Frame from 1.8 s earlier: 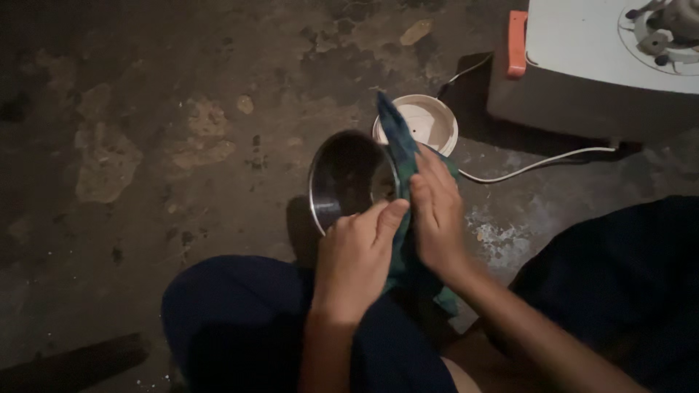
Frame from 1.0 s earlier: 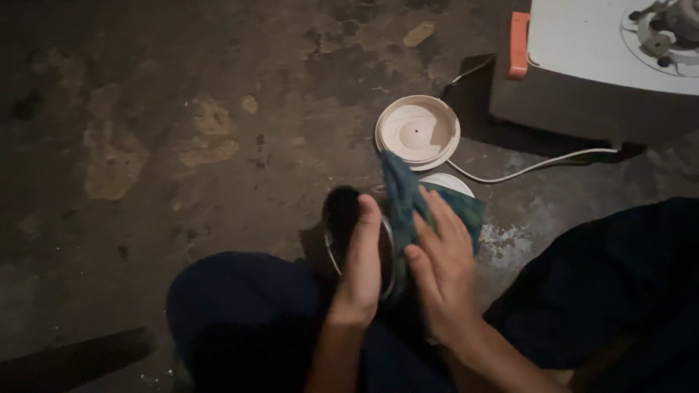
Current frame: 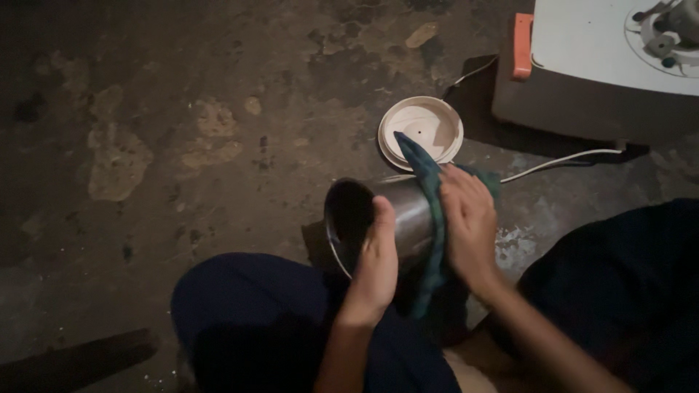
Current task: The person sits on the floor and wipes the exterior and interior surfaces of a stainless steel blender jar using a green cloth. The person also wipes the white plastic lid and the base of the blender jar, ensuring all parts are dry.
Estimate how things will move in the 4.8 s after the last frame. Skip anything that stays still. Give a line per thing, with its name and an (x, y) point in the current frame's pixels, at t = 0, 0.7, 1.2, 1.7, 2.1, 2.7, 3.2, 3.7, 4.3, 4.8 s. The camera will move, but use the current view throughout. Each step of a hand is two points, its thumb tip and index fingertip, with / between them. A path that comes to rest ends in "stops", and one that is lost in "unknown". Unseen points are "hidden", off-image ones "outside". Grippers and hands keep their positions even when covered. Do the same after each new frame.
stainless steel blender jar with white base: (399, 216) (388, 210) (395, 215) (387, 221) (394, 215) (380, 211) (393, 198) (411, 202) (399, 205) (385, 206)
green and blue checked cloth: (439, 224) (400, 229) (408, 226) (406, 243) (432, 220) (396, 192) (441, 203) (453, 216) (425, 196) (427, 209)
left hand: (376, 202)/(420, 210) (332, 203)/(382, 202) (387, 208)/(414, 225) (364, 201)/(390, 232) (381, 199)/(405, 233) (377, 209)/(388, 188) (439, 222)/(429, 236) (427, 221)/(424, 177) (388, 204)/(410, 178) (418, 210)/(395, 164)
right hand: (447, 188)/(438, 174) (384, 284)/(378, 246) (375, 194)/(371, 177) (371, 183)/(378, 190) (435, 188)/(429, 182) (389, 216)/(380, 188) (442, 147)/(434, 153) (466, 183)/(458, 166) (412, 228)/(410, 189) (442, 173)/(421, 160)

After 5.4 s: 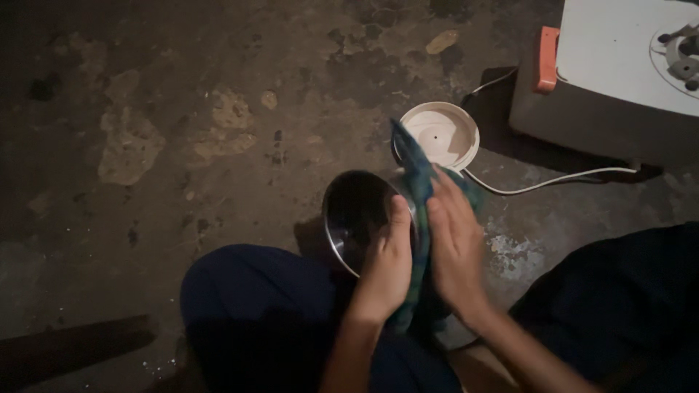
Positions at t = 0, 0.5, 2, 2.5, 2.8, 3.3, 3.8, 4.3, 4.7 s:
stainless steel blender jar with white base: (388, 221) (411, 229) (415, 230) (440, 208) (441, 183) (443, 214) (455, 232) (442, 233) (451, 229)
green and blue checked cloth: (424, 218) (427, 227) (458, 214) (491, 253) (531, 194) (508, 235) (476, 212) (447, 190) (432, 216)
left hand: (394, 200)/(425, 215) (377, 203)/(411, 206) (359, 217)/(397, 208) (458, 228)/(424, 177) (395, 229)/(397, 204) (404, 199)/(416, 182) (405, 196)/(422, 186) (396, 197)/(420, 189) (397, 195)/(420, 189)
right hand: (438, 202)/(431, 177) (417, 208)/(414, 190) (454, 194)/(444, 183) (502, 191)/(492, 182) (536, 180)/(543, 150) (457, 291)/(440, 267) unknown

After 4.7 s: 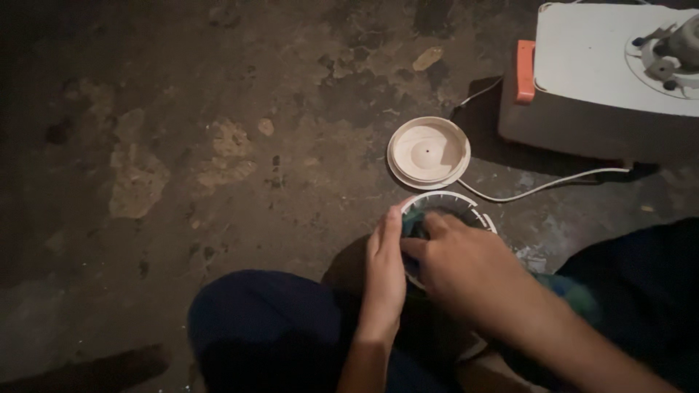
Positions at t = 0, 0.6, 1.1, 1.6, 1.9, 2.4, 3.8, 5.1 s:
stainless steel blender jar with white base: (446, 240) (453, 239) (452, 243) (464, 252) (458, 253) (463, 251) (430, 216) (414, 243)
green and blue checked cloth: (426, 229) (617, 258) (452, 226) (526, 317) (464, 229) (496, 239) (525, 270) (454, 296)
left hand: (390, 211)/(414, 202) (410, 208)/(426, 202) (422, 215)/(425, 203) (431, 216)/(436, 208) (428, 218)/(436, 211) (415, 219)/(417, 209) (446, 247)/(435, 239) (415, 241)/(415, 225)
right hand: (427, 273)/(405, 248) (484, 270)/(479, 255) (476, 253)/(485, 250) (486, 266)/(482, 263) (481, 275)/(477, 262) (529, 282)/(519, 272) (550, 233)/(545, 197) (447, 242)/(449, 207)

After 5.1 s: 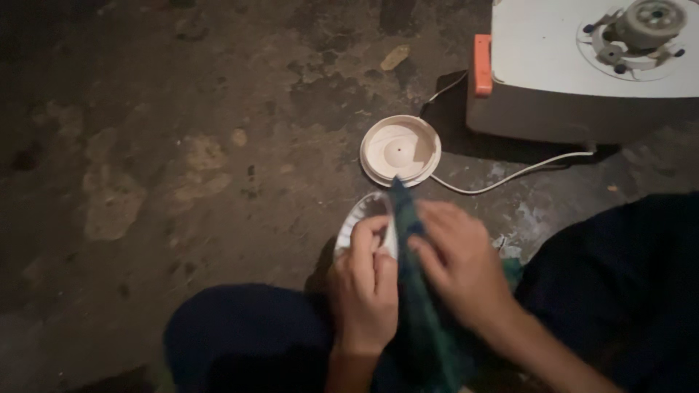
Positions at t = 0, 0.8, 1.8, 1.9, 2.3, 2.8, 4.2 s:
stainless steel blender jar with white base: (382, 246) (407, 269) (402, 284) (406, 274) (378, 224) (408, 208) (372, 226)
green and blue checked cloth: (426, 295) (486, 308) (497, 297) (504, 292) (544, 267) (495, 243) (480, 267)
left hand: (381, 245)/(381, 228) (389, 231)/(383, 243) (349, 234)/(359, 252) (342, 232)/(355, 249) (288, 230)/(309, 232) (341, 232)/(349, 222) (386, 229)/(382, 223)
right hand: (415, 241)/(415, 207) (440, 227)/(424, 223) (441, 215)/(433, 214) (463, 217)/(455, 215) (565, 194)/(540, 194) (461, 225)/(459, 210) (398, 255)/(415, 201)

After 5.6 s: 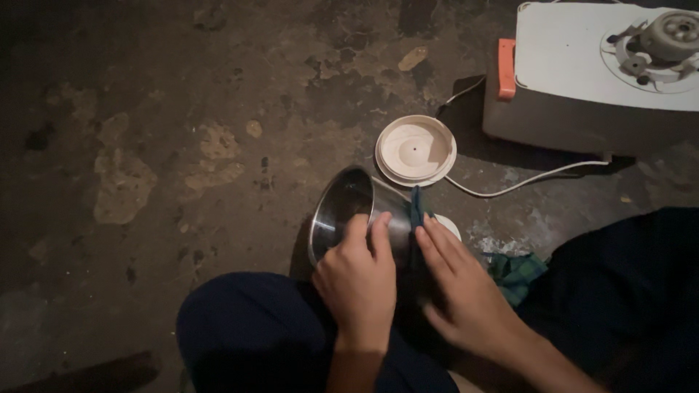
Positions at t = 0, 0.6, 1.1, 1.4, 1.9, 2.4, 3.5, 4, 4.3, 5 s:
green and blue checked cloth: (470, 267) (413, 289) (432, 275) (468, 272) (431, 283) (453, 267) (414, 280) (432, 248) (398, 267) (410, 295)
left hand: (381, 214)/(374, 233) (384, 222)/(386, 229) (422, 222)/(404, 260) (414, 225)/(403, 266) (397, 220)/(391, 258) (359, 208)/(360, 227) (348, 209)/(358, 230) (333, 212)/(349, 232) (356, 214)/(360, 231) (358, 218)/(356, 194)
right hand: (426, 304)/(419, 228) (370, 256)/(385, 175) (414, 265)/(425, 182) (420, 212)/(405, 175) (409, 208)/(385, 173) (386, 203)/(374, 179) (411, 206)/(410, 177) (355, 216)/(337, 176) (369, 184)/(346, 175) (414, 210)/(405, 183)

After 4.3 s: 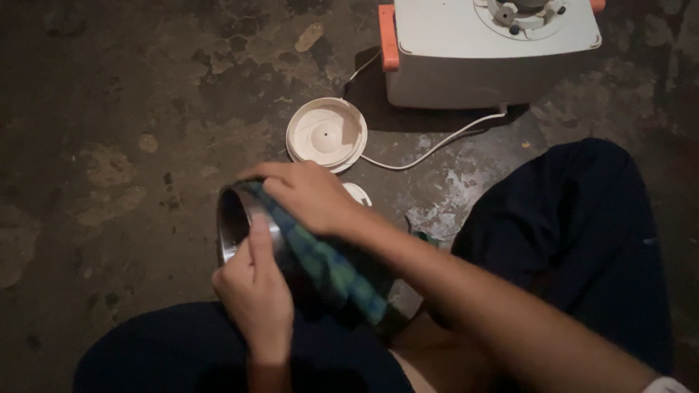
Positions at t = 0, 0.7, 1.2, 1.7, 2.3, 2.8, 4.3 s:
stainless steel blender jar with white base: (278, 227) (289, 223) (294, 239) (286, 233) (291, 229) (268, 235) (303, 233)
green and blue checked cloth: (322, 262) (335, 289) (310, 298) (338, 272) (343, 304) (312, 290) (374, 245)
left hand: (256, 221)/(272, 235) (255, 227)/(251, 200) (238, 220)/(240, 209) (257, 227)/(260, 215) (266, 219)/(274, 211) (243, 212)/(244, 210) (286, 208)/(284, 227)
right hand: (270, 184)/(247, 178) (323, 201)/(309, 175) (266, 237)/(250, 189) (288, 180)/(279, 176) (328, 211)/(326, 186) (259, 200)/(252, 178) (327, 191)/(322, 193)

